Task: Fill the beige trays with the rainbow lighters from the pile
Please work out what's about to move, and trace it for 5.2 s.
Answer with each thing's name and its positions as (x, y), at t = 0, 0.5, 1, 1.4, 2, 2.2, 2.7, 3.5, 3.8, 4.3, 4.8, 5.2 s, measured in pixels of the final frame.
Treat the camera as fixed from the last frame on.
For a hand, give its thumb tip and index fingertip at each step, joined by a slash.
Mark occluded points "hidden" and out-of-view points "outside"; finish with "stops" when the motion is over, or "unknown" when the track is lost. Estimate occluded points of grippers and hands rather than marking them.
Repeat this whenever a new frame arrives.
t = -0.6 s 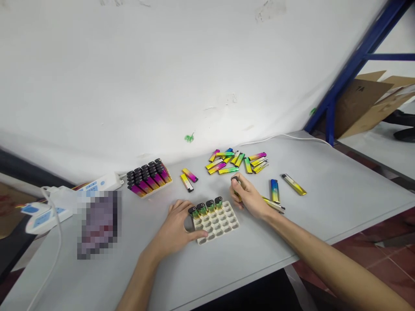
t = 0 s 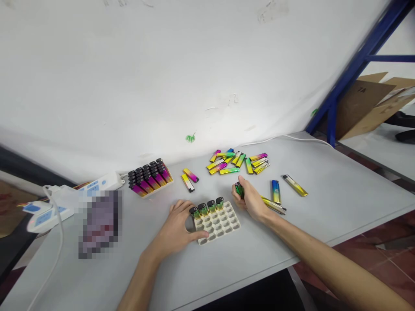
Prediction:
beige slotted tray: (217, 222) (217, 222) (217, 222) (217, 222) (217, 222) (217, 222) (217, 222) (215, 205) (214, 206) (214, 206) (221, 200) (220, 204)
green and yellow lighter: (240, 190) (238, 190) (227, 195) (228, 202) (228, 187) stops
green and yellow lighter: (226, 155) (226, 155) (226, 155) (226, 155) (239, 156) (246, 167) (247, 176) (253, 176) (253, 176) (249, 180) (248, 179) (220, 197)
left hand: (210, 233)/(202, 214) (210, 233)/(201, 214) (210, 233)/(202, 214) (210, 233)/(201, 214) (210, 234)/(200, 212) (210, 233)/(201, 214) (209, 231)/(200, 211) (205, 207)/(193, 213) (207, 219)/(194, 206) (211, 223)/(195, 213) (218, 219)/(205, 196) (217, 218)/(205, 201)
right hand: (236, 176)/(241, 198) (236, 178)/(237, 198) (225, 193)/(227, 190) (227, 198)/(226, 195) (241, 159)/(239, 155) (246, 161)/(245, 157) (244, 167)/(238, 172) (253, 162)/(253, 182) (250, 165)/(256, 183) (248, 165)/(252, 187) (251, 168)/(243, 183) (221, 199)/(222, 190)

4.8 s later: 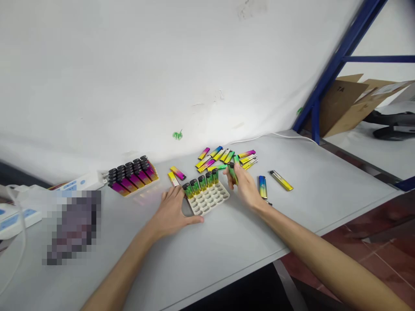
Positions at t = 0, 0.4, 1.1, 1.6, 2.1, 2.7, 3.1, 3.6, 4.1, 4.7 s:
green and yellow lighter: (233, 175) (204, 193) (184, 198) stops
green and yellow lighter: (217, 168) (217, 168) (217, 168) (216, 169) (223, 166) (227, 159) (229, 165) (229, 167) (225, 170) (223, 165)
left hand: (203, 218)/(192, 195) (203, 217)/(191, 200) (196, 224)/(188, 201) (195, 224)/(188, 198) (195, 223)/(191, 196) (196, 223)/(190, 196) (196, 223)/(191, 196) stops
right hand: (235, 163)/(228, 178) (204, 195)/(206, 186) (219, 160)/(223, 165) (225, 171)/(220, 165) (221, 165)/(224, 164) (219, 159)/(225, 166) (222, 156)/(228, 162) (226, 157)/(233, 173) (221, 160)/(230, 177) (219, 161)/(225, 164)

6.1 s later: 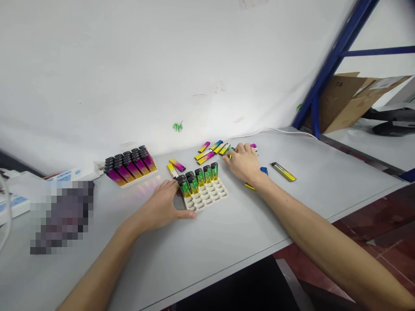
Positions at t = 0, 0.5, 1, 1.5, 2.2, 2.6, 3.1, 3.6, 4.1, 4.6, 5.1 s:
green and yellow lighter: (229, 153) (224, 159) (226, 160) (223, 163) (222, 155) (199, 182) (200, 183) (196, 182) stops
green and yellow lighter: (237, 155) (237, 155) (237, 155) (237, 155) (237, 155) (237, 155) (237, 155) (237, 155) (235, 154) (233, 158) (223, 153)
right hand: (225, 156)/(229, 155) (223, 162)/(223, 156) (224, 148)/(230, 166) (219, 148)/(229, 167) (214, 153)/(221, 156) (195, 188)/(199, 178) (200, 183)/(202, 175) (200, 177)/(201, 176) (232, 159)/(237, 156) (238, 162)/(239, 158) (225, 160)/(222, 159)

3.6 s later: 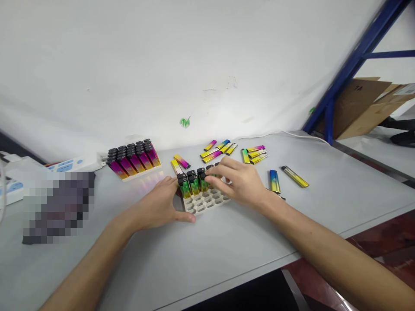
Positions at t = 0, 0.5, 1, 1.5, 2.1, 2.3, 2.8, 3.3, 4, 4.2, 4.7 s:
green and yellow lighter: (245, 155) (243, 155) (240, 159) (231, 152) (235, 157) (237, 157) (234, 154) (220, 167) (212, 179) (211, 178) (209, 181)
left hand: (197, 218)/(193, 186) (196, 217)/(193, 187) (197, 217)/(192, 188) (197, 217)/(191, 188) (197, 218)/(191, 190) (198, 218)/(192, 188) (198, 218)/(189, 190) (198, 218)/(191, 190) (194, 217)/(192, 186) (194, 218)/(191, 185) (191, 221)/(187, 193)
right hand: (207, 175)/(208, 174) (238, 159)/(244, 157) (245, 162)/(246, 159) (232, 159)/(229, 158) (232, 142)/(242, 164) (233, 146)/(243, 162) (237, 139)/(231, 160) (217, 167)/(219, 152) (214, 177)/(214, 172) (212, 178)/(212, 175) (271, 135)/(271, 148)

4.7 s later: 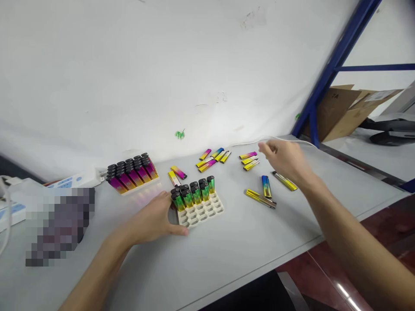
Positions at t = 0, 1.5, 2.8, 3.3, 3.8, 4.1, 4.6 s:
blue and yellow lighter: (267, 187) (224, 173) (227, 177) (215, 184) (214, 187) (213, 187) (217, 181)
right hand: (259, 145)/(261, 156) (224, 165)/(225, 185) (225, 165)/(225, 185) (215, 181)/(218, 175) (212, 187)/(217, 180) (213, 182)/(221, 183) (228, 166)/(228, 173)

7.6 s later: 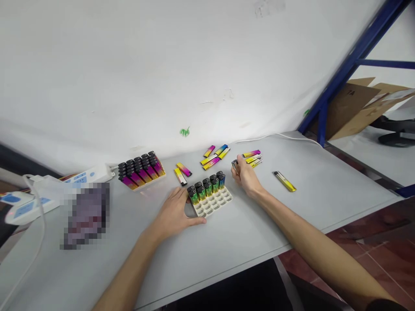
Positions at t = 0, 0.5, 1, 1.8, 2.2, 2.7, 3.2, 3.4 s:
beige slotted tray: (211, 202) (211, 202) (207, 208) (203, 218) (204, 216) (210, 207) stops
silver and yellow lighter: (236, 168) (207, 201) (197, 206) (189, 212) stops
silver and yellow lighter: (180, 176) (180, 176) (180, 176) (188, 180) (219, 171) (234, 167) (230, 171) (229, 173)
left hand: (206, 220)/(193, 202) (205, 221)/(194, 203) (205, 224)/(191, 213) (188, 237)/(188, 205) (191, 235)/(190, 206) (200, 226)/(195, 199) stops
right hand: (236, 156)/(237, 174) (205, 204)/(207, 197) (195, 210)/(198, 214) (191, 191)/(193, 183) (218, 168)/(222, 167) (234, 155)/(235, 175) (228, 160)/(231, 179) (226, 162)/(231, 180)

